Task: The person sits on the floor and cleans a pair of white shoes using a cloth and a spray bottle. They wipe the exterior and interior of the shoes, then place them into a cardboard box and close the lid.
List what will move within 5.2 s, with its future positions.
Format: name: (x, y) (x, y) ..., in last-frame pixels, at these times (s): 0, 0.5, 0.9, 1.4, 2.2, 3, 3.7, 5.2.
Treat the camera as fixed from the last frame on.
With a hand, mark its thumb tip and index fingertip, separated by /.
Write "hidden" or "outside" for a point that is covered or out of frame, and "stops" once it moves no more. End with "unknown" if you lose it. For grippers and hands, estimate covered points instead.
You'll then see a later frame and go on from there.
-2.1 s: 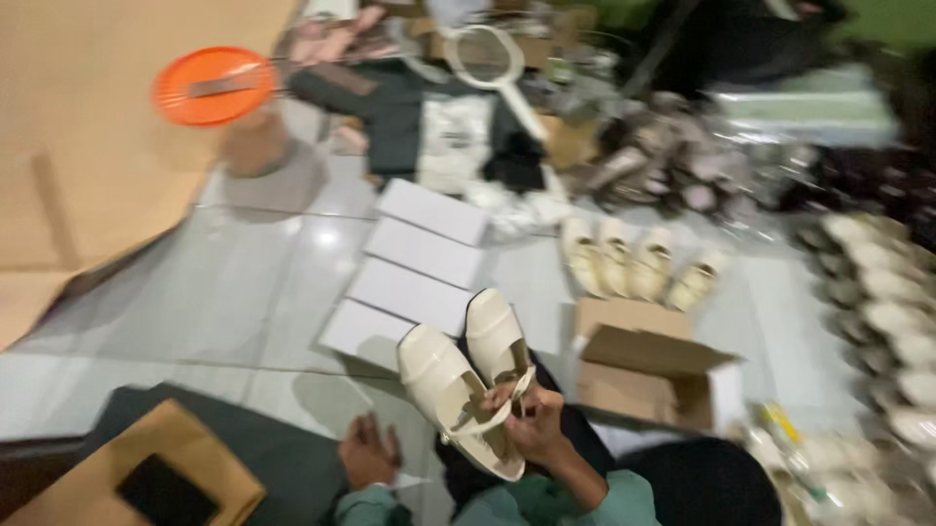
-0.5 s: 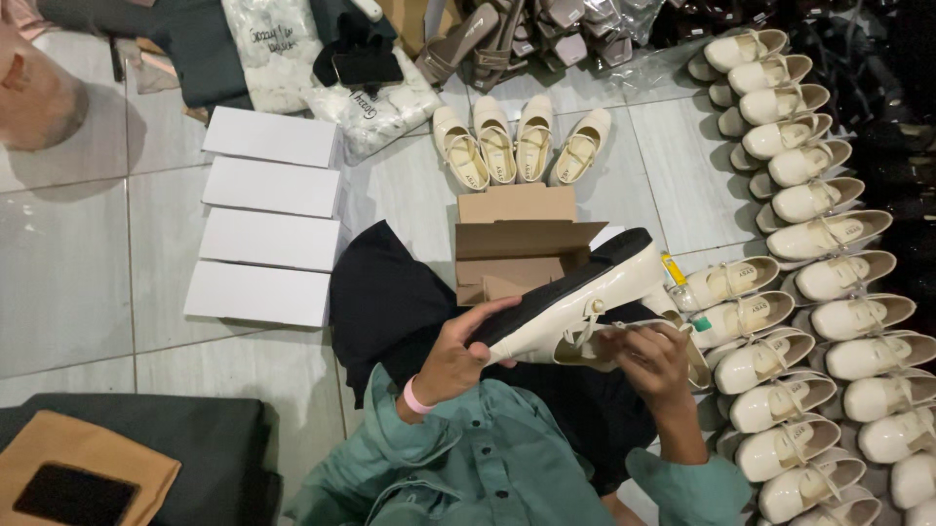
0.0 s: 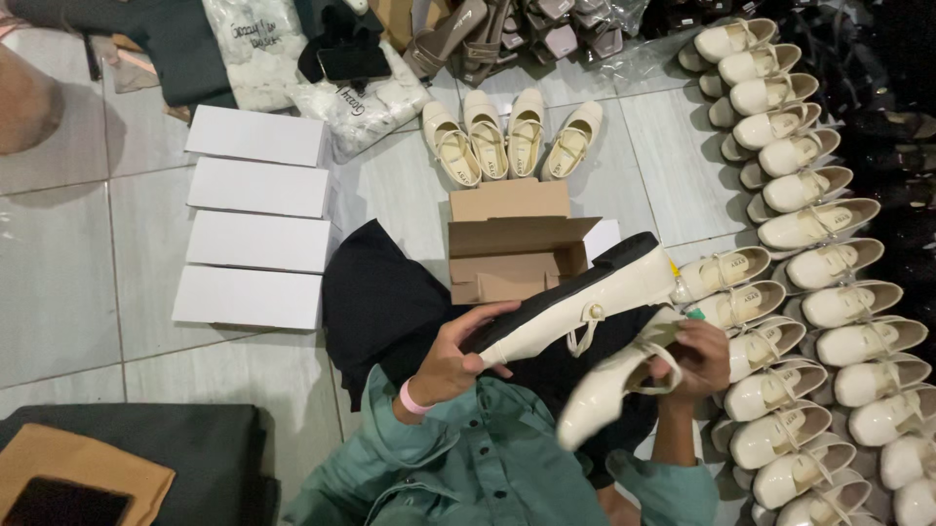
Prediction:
cream Mary Jane shoe: (573, 304) (583, 315) (589, 325) (588, 337) (571, 320) (558, 327) (494, 307) (495, 302)
cream Mary Jane shoe: (622, 380) (657, 416) (624, 434) (548, 324) (481, 328) (481, 328) hidden (570, 343)
left hand: (474, 363)/(515, 304) (485, 384)/(520, 313) (492, 398)/(523, 327) (475, 400)/(519, 337) (512, 356)/(513, 340) (506, 349)/(510, 319) (465, 343)/(475, 300) (459, 355)/(496, 339)
right hand: (649, 366)/(683, 337) (660, 366)/(653, 331) (614, 379)/(605, 345) (629, 340)/(639, 295) (548, 352)/(621, 284) (530, 354)/(603, 294) (546, 336)/(556, 295) (591, 376)/(548, 343)

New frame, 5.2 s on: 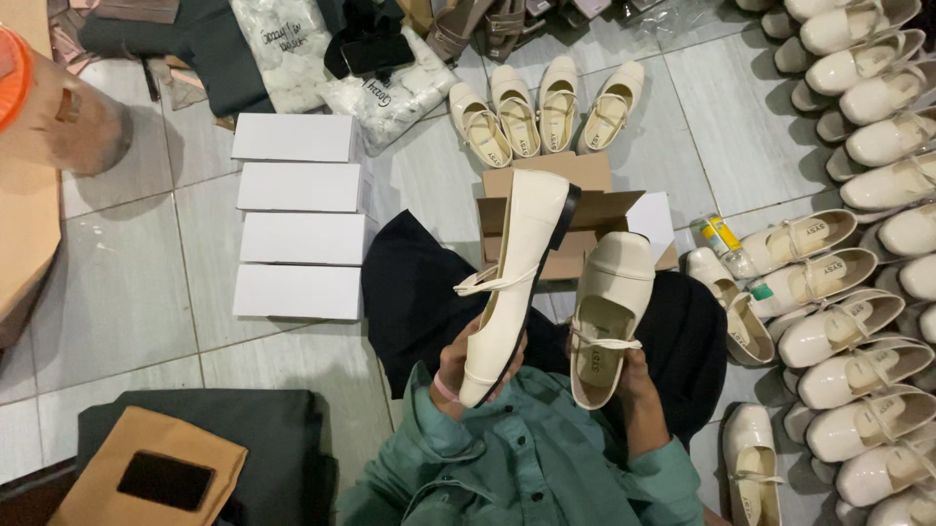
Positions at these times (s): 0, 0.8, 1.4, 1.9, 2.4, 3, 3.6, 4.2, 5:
cream Mary Jane shoe: (515, 281) (465, 269) (474, 271) (477, 280) (489, 285) (508, 258) (549, 261) (544, 298) (562, 225)
cream Mary Jane shoe: (608, 317) (597, 302) (582, 316) (666, 292) (626, 295) (597, 275) (596, 264) (564, 327) (559, 249)
left hand: (478, 337)/(519, 318) (435, 324)/(428, 247) (444, 327)/(437, 249) (446, 332)/(446, 255) (455, 338)/(457, 260) (528, 370)/(477, 276) (550, 376)/(513, 274) (514, 385)/(504, 300) (512, 270)/(516, 212)
right hand: (632, 350)/(586, 317) (632, 362)/(657, 290) (618, 377)/(636, 299) (662, 303)/(607, 287) (616, 312)/(567, 278) (590, 299)/(608, 276) (566, 302)/(590, 280) (577, 361)/(631, 302) (615, 266)/(617, 196)

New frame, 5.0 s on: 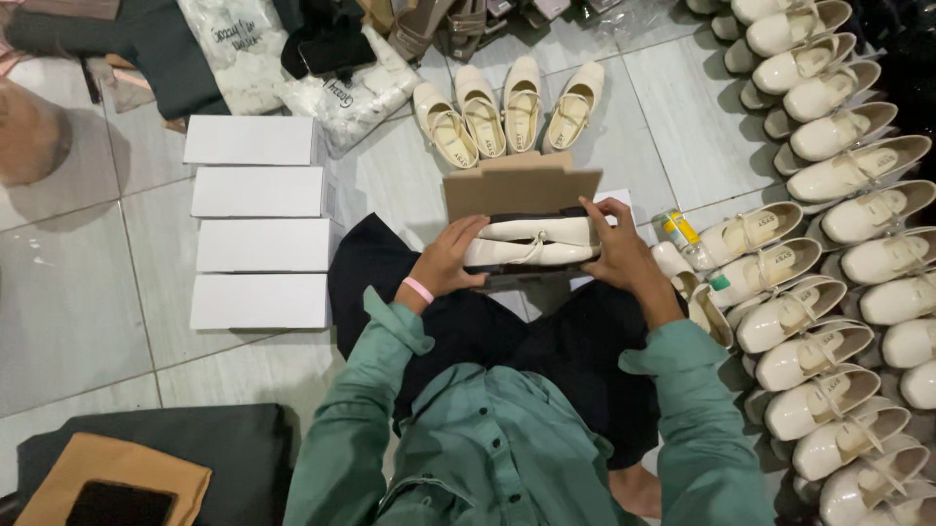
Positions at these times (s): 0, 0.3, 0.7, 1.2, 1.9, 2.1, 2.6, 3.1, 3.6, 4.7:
white cardboard shoe box: (526, 237) (526, 237) (522, 246) (528, 240) (521, 231) (518, 223) (520, 222) (520, 222) (522, 220) (498, 222)
left hand: (484, 275)/(486, 217) (479, 279)/(484, 226) (465, 264)/(455, 227) (462, 261)/(463, 224) (479, 254)/(462, 216) (474, 251)/(457, 211) (475, 250)/(457, 209) (467, 251)/(449, 213) (496, 258)/(505, 245) (478, 269)/(449, 250)
right hand: (585, 268)/(585, 199) (572, 279)/(577, 209) (583, 258)/(590, 216) (590, 277)/(596, 231) (569, 256)/(581, 228) (551, 246)/(576, 213) (495, 198)/(496, 146) (544, 261)/(526, 233) (544, 266)/(524, 236) (517, 262)/(526, 185)

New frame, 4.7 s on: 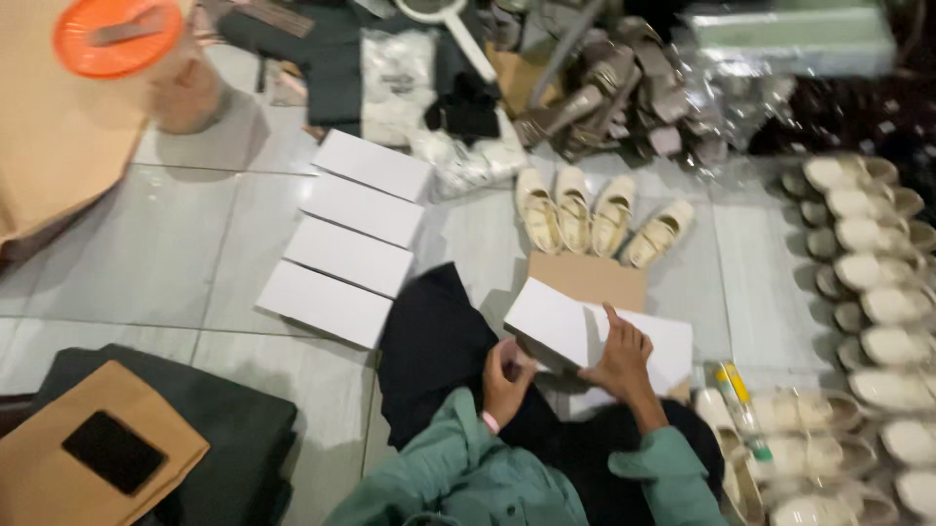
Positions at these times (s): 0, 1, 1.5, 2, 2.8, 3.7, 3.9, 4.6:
white cardboard shoe box: (573, 333) (370, 168) stops
white cardboard shoe box: (661, 355) (661, 355) (696, 356) (848, 444) (706, 403) (657, 396) (647, 391) (620, 360)
left hand: (537, 370)/(516, 343) (486, 277)/(491, 254) (556, 374)/(583, 378) (566, 396)/(559, 359) (566, 360)/(579, 345) (574, 368)/(569, 356) (579, 359)/(567, 343) (550, 278)/(544, 274)
right hand: (578, 377)/(607, 308) (634, 429)/(654, 413) (637, 427)/(651, 414) (621, 408)/(640, 381) (622, 376)/(647, 369) (663, 392)/(680, 379) (644, 385)/(670, 368) (624, 416)/(636, 382)

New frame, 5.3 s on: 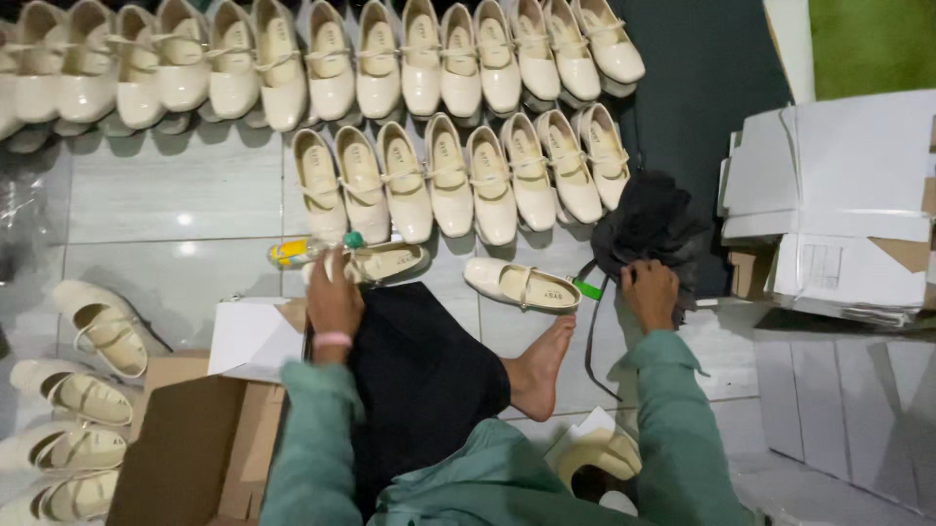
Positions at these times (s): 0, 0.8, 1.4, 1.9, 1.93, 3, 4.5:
clear bottle with green cap and yellow label: (312, 250) (311, 264) (463, 359) (514, 390) (512, 387) (547, 401) (552, 289)
dark grey cloth: (654, 234) (658, 243) (659, 304) (618, 337) (618, 337) (585, 382) (570, 394)
cream Mary Jane shoe: (522, 285) (522, 285) (522, 285) (522, 285) (522, 285) (522, 285) (302, 414)
left hand: (350, 278)/(338, 246) (322, 267)/(303, 247) (478, 369)/(471, 348) (521, 396)/(516, 370) (521, 395)/(515, 370) (544, 420)/(505, 364) (290, 471)/(271, 482)
right hand: (619, 264)/(631, 259) (634, 266)/(635, 267) (729, 311)/(687, 288) (602, 374)/(605, 384) (601, 382)/(599, 383) (547, 426)/(549, 380) (572, 278)/(601, 258)

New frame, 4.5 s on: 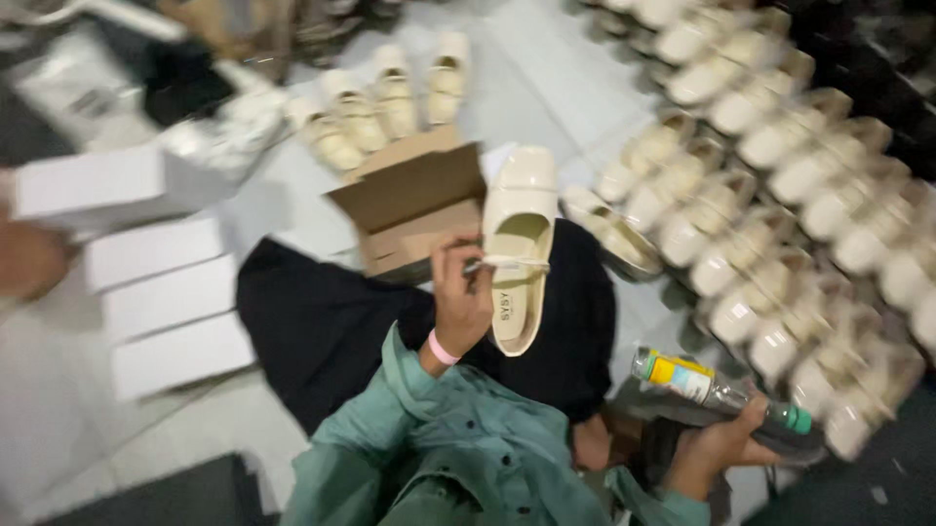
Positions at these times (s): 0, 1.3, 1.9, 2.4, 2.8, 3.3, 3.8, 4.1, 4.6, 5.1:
clear bottle with green cap and yellow label: (717, 390) (643, 331) (636, 320) (666, 332) stops
dark grey cloth: (699, 456) (673, 345) (668, 342) (666, 421) (686, 434) (678, 426) (633, 427) (618, 425) stops
cream Mary Jane shoe: (519, 248) (377, 293) (381, 281) (335, 324) (341, 359) stops
cream Mary Jane shoe: (611, 234) (611, 234) (611, 234) (611, 234) (616, 229) (623, 243) (535, 330) (528, 331) (536, 332) (537, 338)
left hand: (492, 265)/(483, 256) (319, 301)/(326, 292) (318, 289)/(332, 276) (337, 344)/(310, 321) (659, 241)/(646, 242) (610, 256)/(609, 243) (504, 340)/(500, 310) (509, 408)/(483, 320) (508, 396)/(486, 322) (506, 405)/(486, 326)
right hand: (764, 398)/(795, 416) (648, 326)/(662, 335) (650, 326)/(664, 337) (640, 376)/(636, 381) (664, 421)/(651, 422) (651, 413)/(649, 413) (539, 399)/(549, 386) (520, 396)/(530, 384) (503, 393)/(511, 379) (505, 399)/(513, 390)

